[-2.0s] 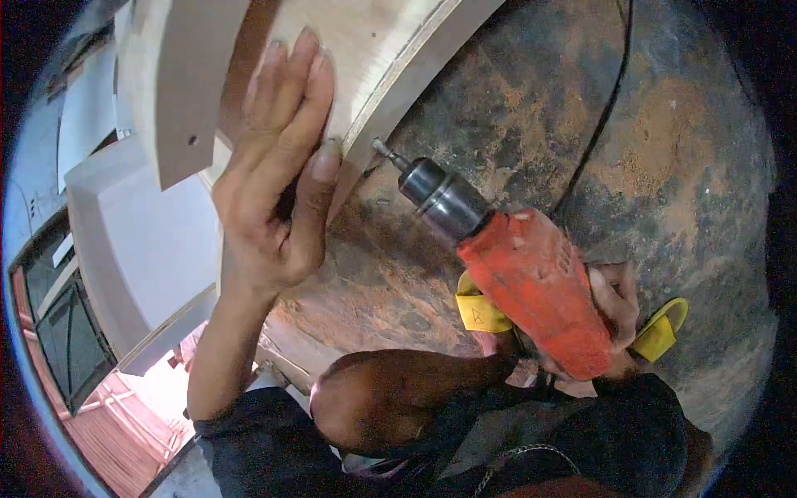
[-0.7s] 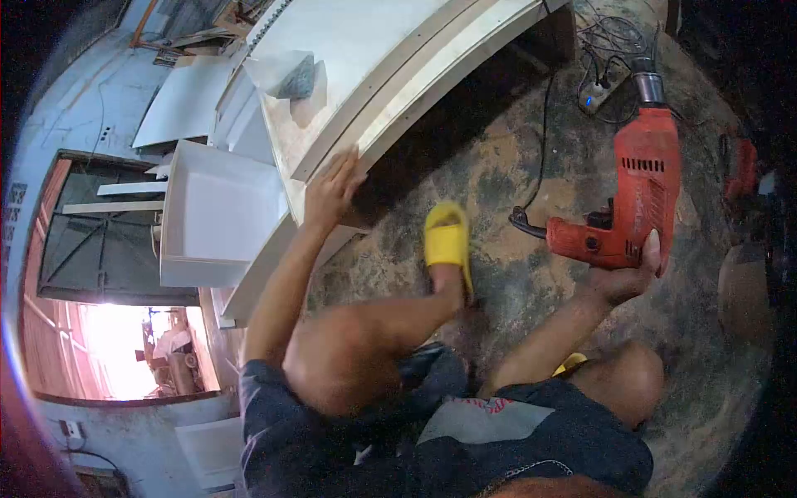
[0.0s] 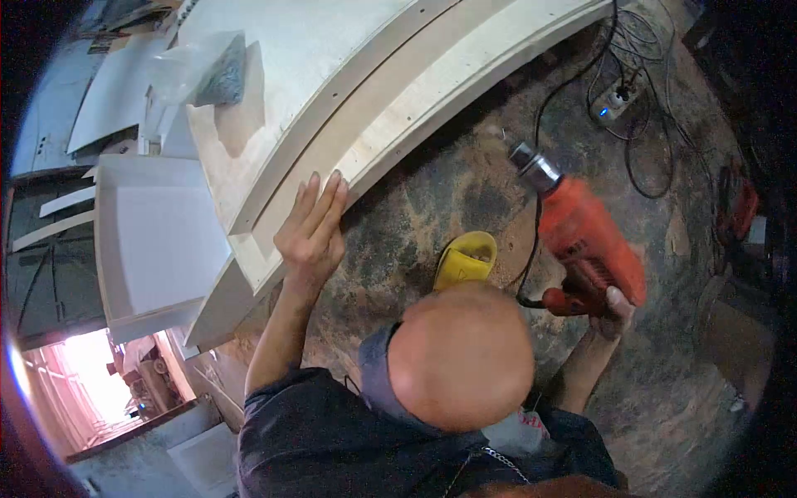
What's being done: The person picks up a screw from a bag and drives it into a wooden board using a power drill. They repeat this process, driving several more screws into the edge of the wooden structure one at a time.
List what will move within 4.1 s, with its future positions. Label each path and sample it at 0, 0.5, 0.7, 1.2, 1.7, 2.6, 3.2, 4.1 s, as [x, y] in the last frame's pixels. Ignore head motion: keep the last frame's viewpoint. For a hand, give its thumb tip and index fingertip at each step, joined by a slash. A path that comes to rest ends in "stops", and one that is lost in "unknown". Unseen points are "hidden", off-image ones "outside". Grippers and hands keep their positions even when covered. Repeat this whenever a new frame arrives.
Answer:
red power drill: [583, 234] [519, 233] [503, 234] [489, 244] [484, 251] [468, 254] [459, 252] [467, 263]
left hand: [328, 200]/[345, 178] [339, 195]/[353, 178] [337, 189]/[354, 173] [370, 219]/[369, 194] [437, 165]/[444, 188] [441, 169]/[440, 183] [417, 191]/[426, 199] [424, 192]/[430, 198]
right hand: [615, 291]/[620, 242] [553, 272]/[557, 230] [531, 278]/[539, 231] [507, 296]/[527, 247] [492, 320]/[529, 251] [478, 313]/[512, 252] [488, 319]/[511, 270] [493, 302]/[514, 265]

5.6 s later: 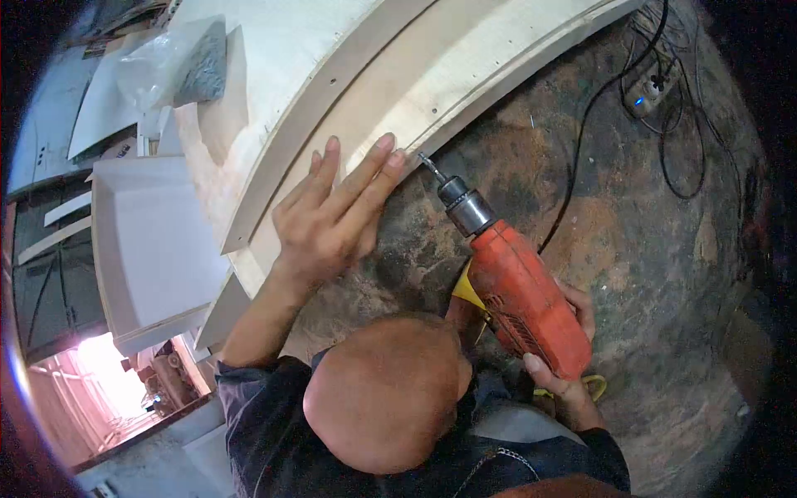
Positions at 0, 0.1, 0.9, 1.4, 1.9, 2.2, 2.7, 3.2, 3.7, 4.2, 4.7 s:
red power drill: [518, 286] [519, 286] [527, 287] [525, 289] [515, 295] [511, 299] [508, 301] [514, 298] stops
left hand: [371, 185]/[396, 153] [371, 184]/[396, 152] [373, 156]/[424, 160] [378, 156]/[419, 156] [385, 145]/[425, 145] [367, 149]/[430, 150] [374, 151]/[414, 187] [372, 147]/[407, 197] [373, 151]/[418, 166] [369, 148]/[403, 203] [375, 149]/[418, 171]
right hand: [527, 357]/[560, 280] [529, 358]/[560, 280] [536, 365]/[570, 276] [527, 365]/[569, 283] [514, 360]/[567, 292] [509, 363]/[564, 299] [508, 356]/[558, 294] [506, 365]/[565, 292] [517, 368]/[572, 286] [517, 377]/[577, 285] [510, 369]/[577, 308]

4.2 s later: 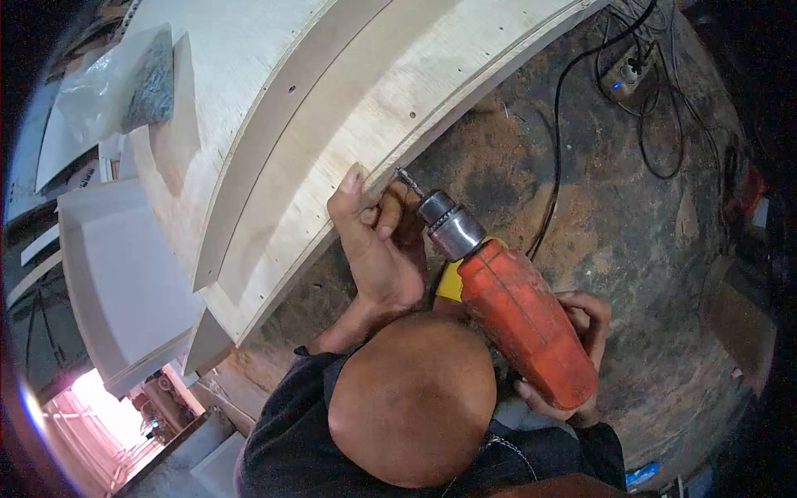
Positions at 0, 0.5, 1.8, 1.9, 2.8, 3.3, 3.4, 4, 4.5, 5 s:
red power drill: [517, 309] [512, 312] [526, 303] [528, 300] [517, 305] [509, 318] [507, 316] [508, 309] [569, 318] [744, 254]
left hand: [339, 167]/[382, 224] [346, 168]/[396, 186] [336, 166]/[384, 212] [339, 164]/[381, 215] [337, 170]/[380, 222] [347, 171]/[392, 212] [348, 166]/[391, 217] [344, 167]/[391, 224] [311, 171]/[380, 207] [349, 193]/[343, 159]
right hand: [518, 388]/[573, 291] [510, 380]/[574, 315] [527, 391]/[571, 293] [532, 388]/[573, 294] [514, 384]/[557, 317] [484, 351]/[524, 287] [461, 316]/[498, 252] [439, 261]/[469, 212] [577, 353]/[606, 288] [736, 303]/[738, 262]

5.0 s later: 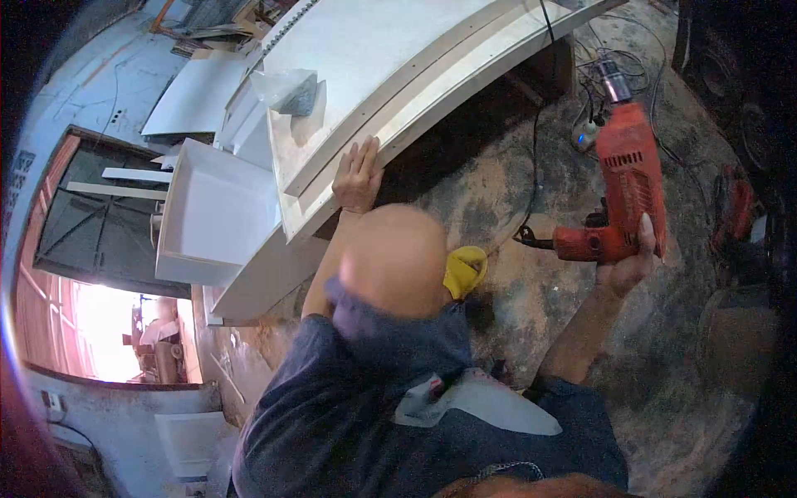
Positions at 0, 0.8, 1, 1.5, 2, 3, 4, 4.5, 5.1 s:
red power drill: [630, 174] [651, 146] [653, 150] [651, 103] [686, 117] [663, 113] [604, 142] [581, 137] [570, 134]
silver screw: hidden hidden hidden hidden hidden hidden [467, 66] [492, 58] [482, 60]
left hand: [378, 157]/[377, 136] [280, 90]/[279, 89] [281, 95]/[282, 90] [287, 96]/[290, 90] [291, 89]/[291, 82] [285, 92]/[281, 89] [461, 62]/[462, 63] [489, 54]/[491, 55] [489, 57]/[488, 57]
right hand: [643, 217]/[640, 192] [660, 180]/[665, 170] [659, 194]/[664, 172] [657, 141]/[658, 112] [695, 151]/[698, 136] [677, 147]/[674, 126] [636, 170]/[620, 135] [617, 159]/[607, 129] [605, 155]/[594, 127]

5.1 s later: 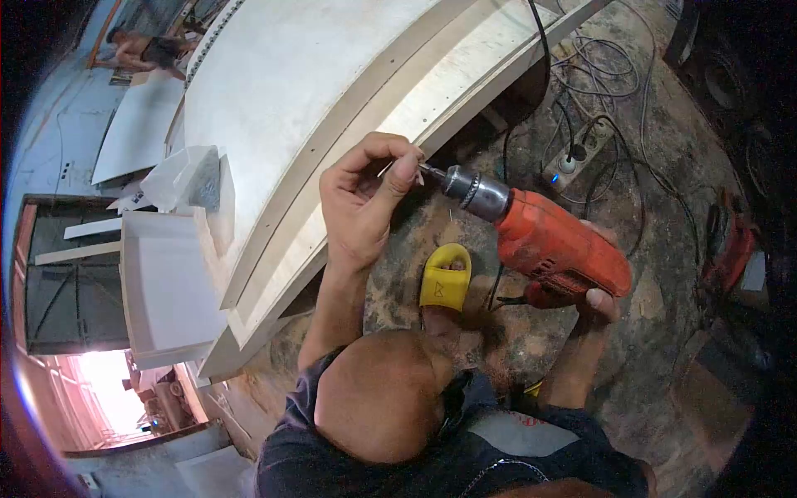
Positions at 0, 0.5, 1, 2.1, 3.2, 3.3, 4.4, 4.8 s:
red power drill: [548, 242] [557, 238] [590, 224] [532, 240] [536, 246] [536, 245] [515, 259] [508, 264]
silver screw: [401, 163] [421, 145] [494, 109] [424, 163] [428, 158] [427, 157] [421, 158] [418, 158]
left hand: [413, 159]/[413, 149] [438, 193]/[436, 142] [375, 157]/[418, 165] [373, 154]/[415, 166] [359, 246]/[354, 206] [344, 224]/[335, 195] [347, 218]/[357, 204] [367, 201]/[388, 167]
right hand: [593, 294]/[585, 219] [600, 283]/[592, 213] [623, 273]/[620, 212] [562, 280]/[563, 221] [552, 301]/[576, 234] [553, 302]/[579, 234] [530, 313]/[558, 254] [515, 328]/[551, 265]

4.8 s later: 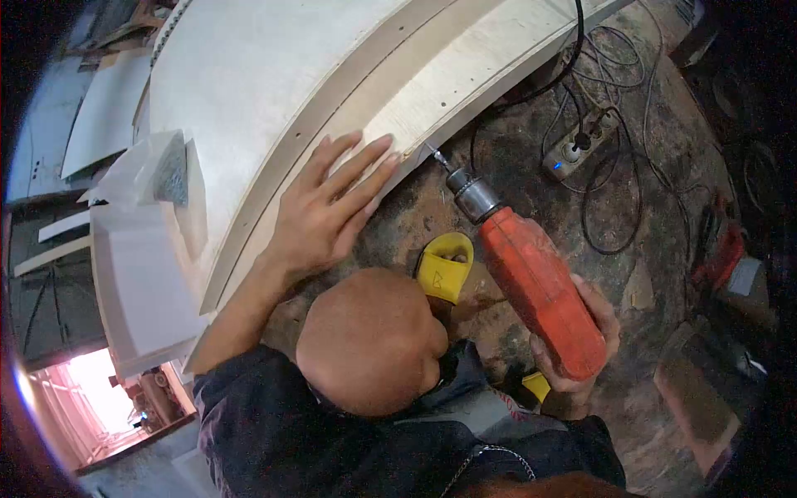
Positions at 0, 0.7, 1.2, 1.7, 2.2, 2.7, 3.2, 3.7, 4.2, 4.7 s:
red power drill: [530, 276] [507, 298] [510, 285] [512, 289] [506, 286] [517, 279] [521, 253] [510, 247] [512, 245] [513, 241]
silver screw: [431, 147] [428, 152] [425, 152] [424, 153] [423, 154] [426, 151] [417, 157] [409, 163] [411, 158] hidden
left hand: [366, 197]/[395, 158] [389, 172]/[415, 140] [400, 170]/[424, 136] [395, 168]/[415, 137] [397, 168]/[416, 137] [400, 166]/[420, 137] [398, 168]/[416, 139] [397, 168]/[414, 135] [391, 167]/[413, 139] [417, 152]/[445, 142]
right hand: [535, 344]/[577, 281] [517, 358]/[548, 311] [513, 347]/[556, 289] [522, 356]/[551, 292] [516, 349]/[547, 289] [530, 342]/[554, 278] [561, 288]/[543, 245] [553, 258]/[527, 232] [555, 265]/[529, 229] [557, 263]/[536, 226]

